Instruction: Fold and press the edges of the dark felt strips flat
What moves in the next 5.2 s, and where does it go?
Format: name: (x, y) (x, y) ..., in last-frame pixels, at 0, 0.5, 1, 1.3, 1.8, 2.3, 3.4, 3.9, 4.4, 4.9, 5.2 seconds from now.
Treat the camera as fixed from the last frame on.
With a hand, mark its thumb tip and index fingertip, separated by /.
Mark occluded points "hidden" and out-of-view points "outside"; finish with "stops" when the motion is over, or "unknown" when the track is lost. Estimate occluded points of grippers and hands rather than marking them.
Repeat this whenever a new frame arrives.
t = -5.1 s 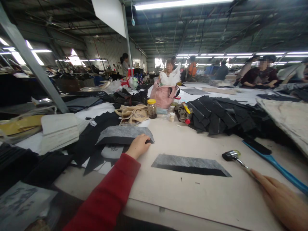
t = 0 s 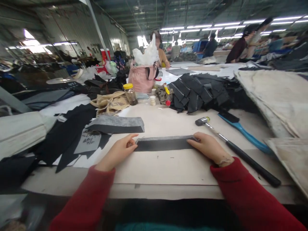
left hand: (136, 146)/(139, 136) (137, 145)/(139, 136) (137, 146)/(141, 146) (138, 146)/(141, 146) (158, 146)/(161, 145) (176, 143)/(179, 142) (189, 145)/(193, 143) (193, 149)/(194, 144) (192, 147)/(192, 146) (189, 149)/(189, 150) (190, 152)/(192, 152)
right hand: (188, 140)/(196, 145) (188, 140)/(193, 144) (192, 141)/(191, 137) (194, 142)/(189, 141) (175, 153)/(175, 140) (204, 142)/(199, 140) (201, 146)/(197, 141) (201, 143)/(196, 143) (201, 141)/(197, 144) stops

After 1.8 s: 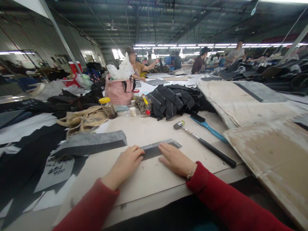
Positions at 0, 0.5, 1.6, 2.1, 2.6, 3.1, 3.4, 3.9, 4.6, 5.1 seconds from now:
narrow black strip: (150, 153) (146, 154) (146, 154) (145, 155) (146, 155) (146, 154) (147, 155) (150, 154) (149, 153) (148, 145)
left hand: (142, 157)/(145, 155) (158, 150)/(162, 149) (170, 149)/(173, 146) (174, 153)/(174, 148) (173, 151)/(173, 149) (171, 153)/(171, 154) (172, 155)/(173, 155) (172, 154)/(173, 154) (170, 148)/(171, 148) (152, 144)/(153, 146)
right hand: (159, 160)/(157, 148) (182, 143)/(178, 143) (180, 148)/(177, 144) (179, 145)/(176, 146) (179, 143)/(177, 147) (180, 144)/(177, 144) (180, 145)/(178, 145) (179, 145)/(178, 145) (179, 146)/(178, 145) (181, 147)/(178, 147)

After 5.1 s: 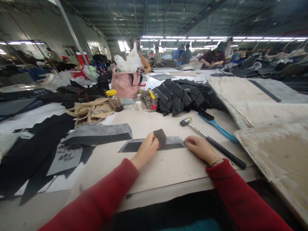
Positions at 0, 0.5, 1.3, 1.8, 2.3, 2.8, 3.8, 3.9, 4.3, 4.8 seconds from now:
narrow black strip: (154, 140) (152, 140) (152, 146) stops
left hand: (158, 139)/(159, 141) (149, 139)/(151, 139) (159, 151)/(165, 151) (160, 152)/(167, 149) (162, 150)/(170, 147) (166, 148)/(172, 149) (176, 144)/(173, 142) (177, 144)/(177, 141) (177, 143)/(180, 141) (176, 143)/(179, 134)
right hand: (188, 144)/(184, 144) (192, 136)/(188, 134) (179, 141)/(183, 145) (180, 142)/(183, 145) (180, 142)/(183, 145) (186, 143)/(184, 138) (184, 144)/(184, 146) (184, 144)/(183, 144) (185, 144)/(181, 140) (185, 145)/(180, 144)

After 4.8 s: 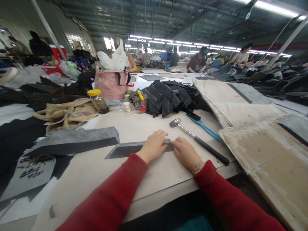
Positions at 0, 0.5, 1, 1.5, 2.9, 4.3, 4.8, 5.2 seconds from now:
grey felt strip with dark edge: (141, 148) (141, 148) (142, 147) (141, 150) (147, 149) (155, 145) stops
narrow black strip: (141, 150) (141, 149) (141, 150) (140, 151) (147, 151) (156, 147) stops
left hand: (166, 145)/(169, 136) (167, 144)/(174, 140) (169, 147)/(174, 146) (170, 145)/(171, 145) (165, 141)/(168, 138) (159, 141)/(165, 139) (159, 142)/(163, 142) (150, 142)/(156, 141)
right hand: (175, 147)/(170, 146) (176, 148)/(171, 145) (179, 151)/(174, 150) (184, 158)/(179, 157) (173, 136)/(172, 140) (177, 142)/(167, 140) (166, 145)/(169, 144) (166, 144)/(160, 141)

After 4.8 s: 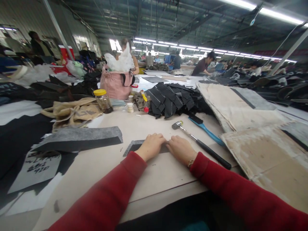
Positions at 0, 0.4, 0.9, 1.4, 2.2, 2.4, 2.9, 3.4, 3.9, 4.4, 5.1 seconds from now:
grey felt strip with dark edge: (156, 146) (158, 147) (158, 148) (157, 148) (165, 169) (157, 178) (158, 176) (158, 178) (158, 177) (159, 178) (159, 180)
narrow black strip: (158, 148) (158, 149) (157, 150) (156, 150) (164, 171) (156, 179) (157, 177) (157, 179) (157, 178) (158, 179) (158, 181)
left hand: (161, 143)/(165, 143) (152, 143)/(158, 142) (151, 144)/(155, 145) (143, 145)/(149, 145) (136, 147)/(141, 136) (140, 148)/(144, 141) (137, 142)/(141, 141) (137, 144)/(141, 146) (139, 144)/(145, 138) (142, 146)/(148, 143) (146, 147)/(147, 145)
right hand: (168, 146)/(171, 146) (168, 145)/(162, 143) (159, 146)/(161, 147) (158, 147)/(150, 146) (155, 158)/(155, 153) (152, 149)/(150, 143) (148, 144)/(143, 142) (145, 146)/(145, 147) (145, 146)/(145, 147) (153, 142)/(148, 143) (153, 147)/(150, 147)

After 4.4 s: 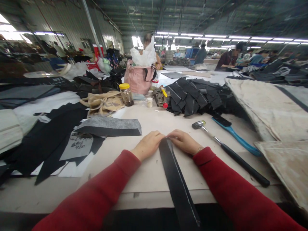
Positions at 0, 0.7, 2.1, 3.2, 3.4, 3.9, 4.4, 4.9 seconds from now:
small mallet with black handle: (225, 148) (225, 148) (225, 148) (226, 151) (227, 148) (198, 149) (204, 161) (233, 164)
grey felt strip with dark edge: (176, 175) (176, 178) (183, 147) (182, 147) (180, 146) stops
narrow black strip: (174, 176) (174, 179) (183, 148) (182, 149) (180, 148) stops
left hand: (160, 140)/(166, 139) (164, 143)/(165, 140) (156, 140)/(159, 141) (155, 146)/(158, 145) (156, 146)/(157, 144) stops
right hand: (172, 139)/(166, 139) (171, 144)/(168, 144) (170, 143)/(164, 144) (226, 151)/(218, 141) (222, 148)/(219, 139) (192, 155)/(187, 140) (198, 161)/(191, 145) (226, 167)/(218, 151)

